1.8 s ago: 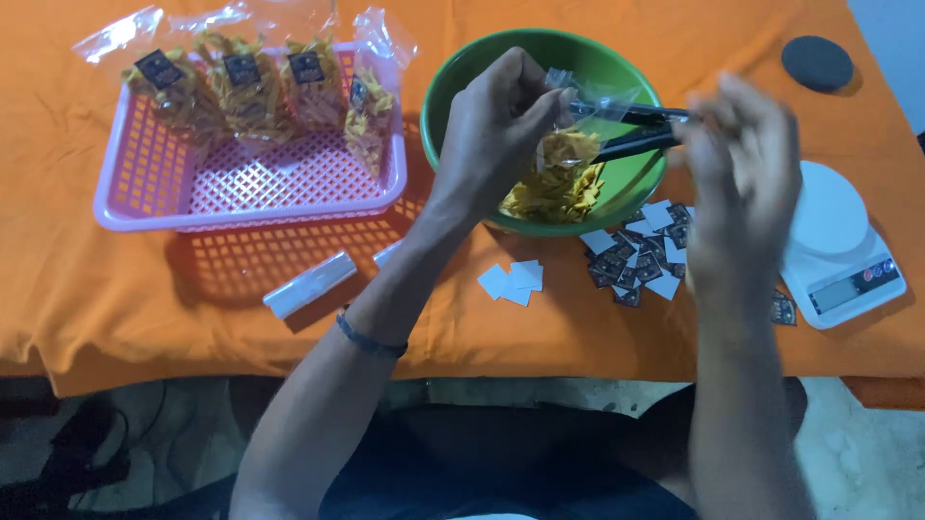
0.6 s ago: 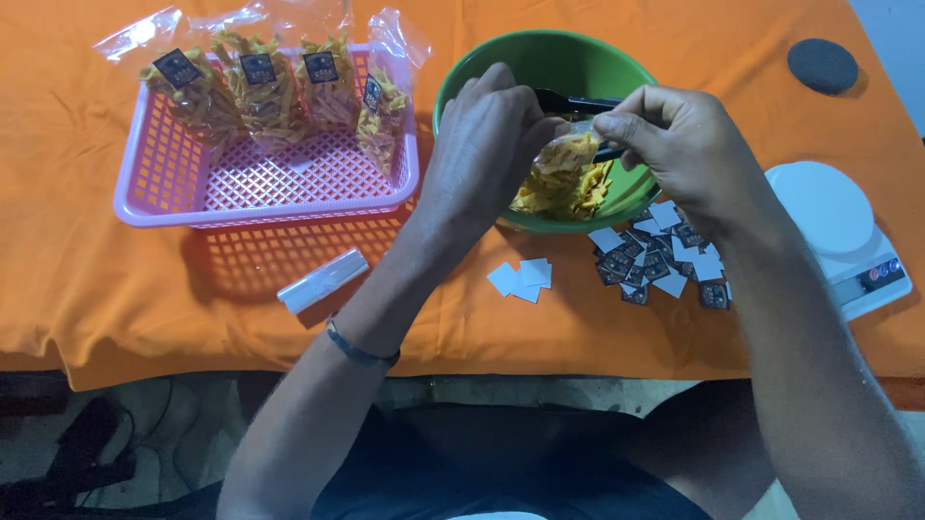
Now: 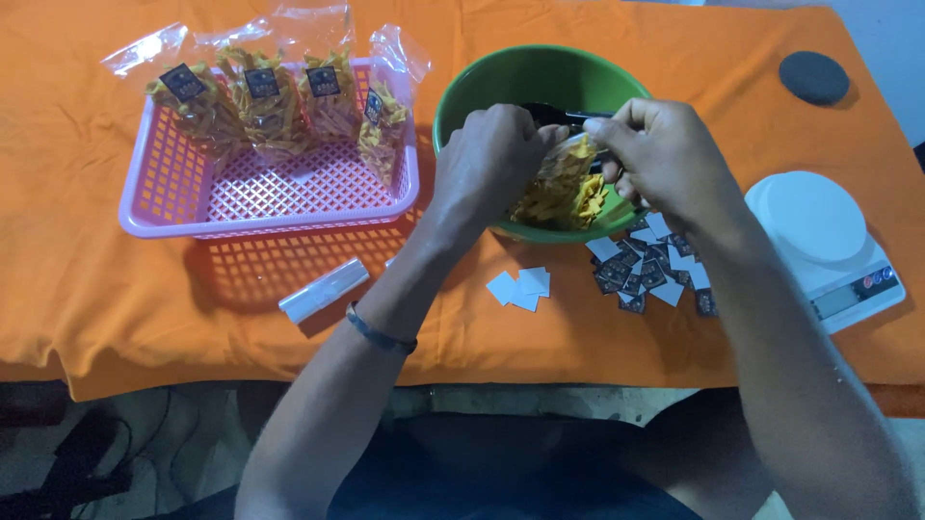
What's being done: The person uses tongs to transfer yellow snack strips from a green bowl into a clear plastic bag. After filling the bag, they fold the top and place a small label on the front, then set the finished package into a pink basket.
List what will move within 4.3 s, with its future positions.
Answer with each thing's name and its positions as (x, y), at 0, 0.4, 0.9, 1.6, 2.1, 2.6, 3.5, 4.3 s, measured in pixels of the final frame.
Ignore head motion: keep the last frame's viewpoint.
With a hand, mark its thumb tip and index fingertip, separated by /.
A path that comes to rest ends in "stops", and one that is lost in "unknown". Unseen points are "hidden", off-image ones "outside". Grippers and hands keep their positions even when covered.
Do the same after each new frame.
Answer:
small black label sticker: hidden hidden hidden (622, 293) (577, 294) (568, 291) (583, 291) (576, 291)
left hand: (557, 128)/(517, 165) (570, 112)/(526, 150) (535, 150)/(505, 150) (558, 314)/(558, 302) (571, 292)/(569, 280) (566, 288)/(561, 274) (572, 308)/(572, 285) (568, 304)/(568, 289)
right hand: (592, 120)/(604, 151) (619, 112)/(604, 121) (669, 251)/(664, 240) (642, 290)/(636, 291) (597, 310)/(587, 308) stops

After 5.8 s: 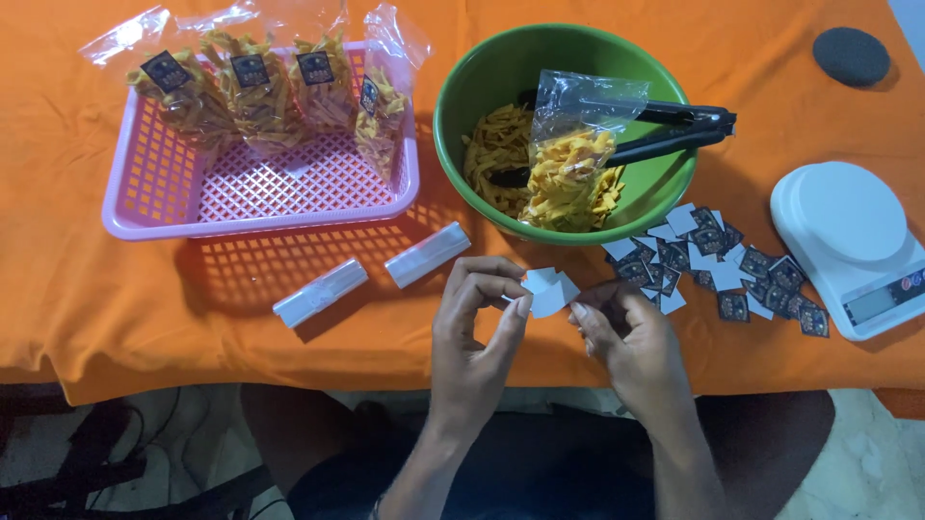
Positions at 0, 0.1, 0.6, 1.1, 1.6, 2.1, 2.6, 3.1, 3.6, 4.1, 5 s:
clear bag of yellow snack strips: (575, 153) (575, 153) (575, 153) (575, 153) (575, 153) (575, 153) (575, 157) (576, 155) (578, 154) (579, 164) (583, 182)
small black label sticker: (575, 306) (575, 309) (584, 389) (586, 333) (601, 234) (577, 186) (574, 179) (574, 175) (570, 182) (575, 197) (578, 208)
left hand: (525, 297)/(529, 300) (530, 302)/(532, 305) (587, 411)/(552, 403) (569, 335)/(560, 331) (580, 228)/(567, 223) (552, 158)/(535, 125) (562, 196)/(540, 138) (567, 185)/(534, 110) (555, 154)/(517, 78) (559, 106)/(546, 62) (573, 160)/(563, 161)
right hand: (579, 307)/(573, 310) (584, 308)/(573, 307) (588, 377)/(586, 386) (608, 332)/(601, 337) (627, 217)/(624, 223) (601, 170)/(602, 178) (597, 174)/(600, 174) (589, 184)/(607, 169) (601, 164)/(612, 173) (638, 114)/(649, 80) (629, 141)/(617, 133)

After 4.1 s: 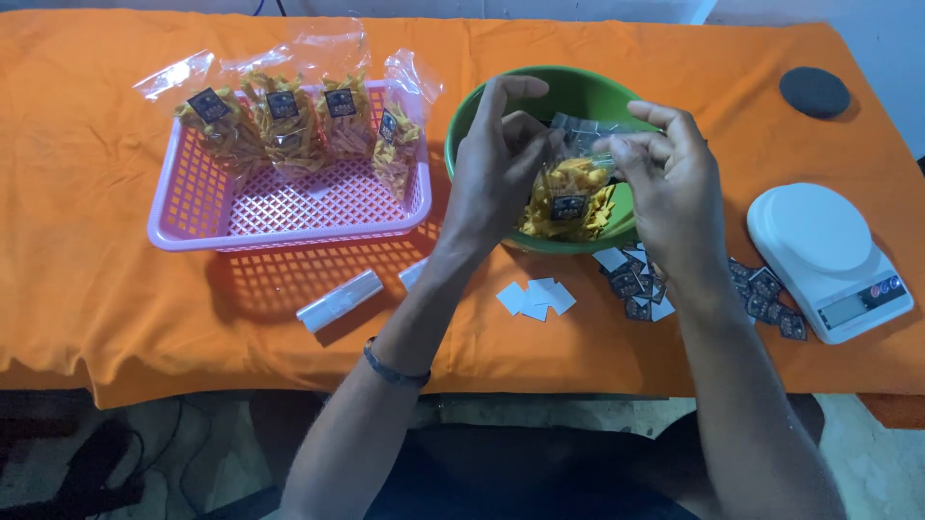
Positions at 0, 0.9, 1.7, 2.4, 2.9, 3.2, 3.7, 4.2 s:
clear bag of yellow snack strips: (571, 181) (575, 198) (577, 208) (475, 134) (188, 170) (220, 186) (208, 181) (203, 175)
small black label sticker: (568, 208) (571, 218) (574, 225) (472, 134) (182, 160) (199, 177) (188, 165) (190, 163)
left hand: (552, 132)/(541, 97) (565, 177)/(557, 177) (565, 194)/(555, 194) (417, 119)/(423, 133) (140, 147)/(143, 170) (161, 170)/(156, 189) (141, 151)/(134, 172) (150, 149)/(143, 176)
right hand: (618, 137)/(627, 111) (612, 160)/(602, 154) (614, 172)/(599, 169) (690, 193)/(676, 179) (663, 250)/(656, 241) (662, 246)/(659, 242) (670, 241)/(653, 234) (662, 236)/(649, 241)

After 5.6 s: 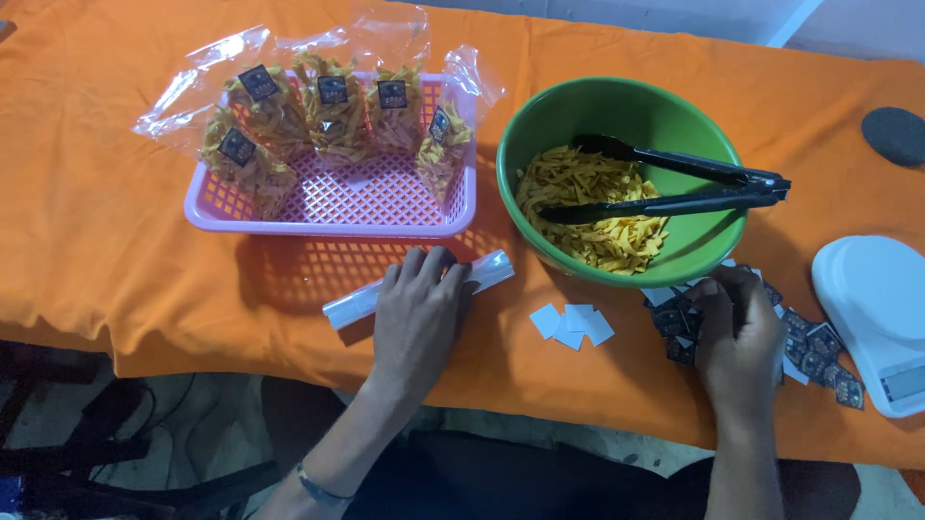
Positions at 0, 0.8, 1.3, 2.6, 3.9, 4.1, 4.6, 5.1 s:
empty clear plastic bag: (484, 273) (482, 245) (548, 342) (589, 403) (576, 396) (582, 399) (594, 417) (586, 424)
left hand: (471, 279)/(458, 278) (457, 233)/(453, 240) (491, 325)/(491, 339) (553, 380)/(543, 367) (504, 377)/(457, 337) (619, 469)/(579, 421) (594, 417)/(582, 430) (602, 482)/(585, 365)
right hand: (715, 281)/(695, 289) (715, 282)/(696, 286) (768, 308)/(749, 288) (629, 444)/(653, 444) (631, 426)/(656, 445) (624, 427)/(647, 442) (620, 427)/(628, 435) (638, 431)/(638, 395)

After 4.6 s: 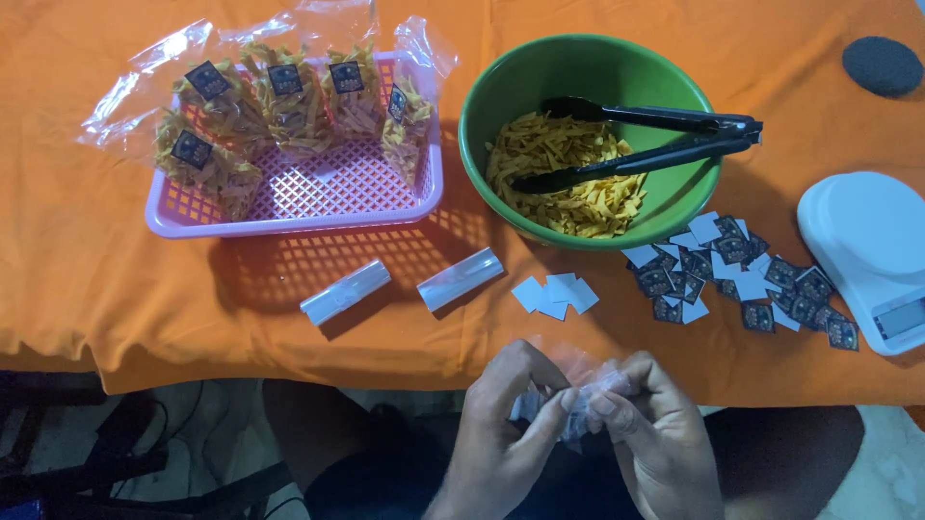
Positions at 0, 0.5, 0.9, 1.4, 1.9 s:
empty clear plastic bag: (575, 387) (565, 395) (659, 326) (694, 151) (633, 53)
left hand: (570, 387)/(559, 401) (575, 451)/(552, 336) (651, 374)/(692, 233) (723, 211)/(781, 6) (642, 111)/(658, 28)
right hand: (604, 395)/(614, 402) (622, 396)/(621, 361) (696, 346)/(722, 286) (728, 169)/(761, 76) (638, 54)/outside

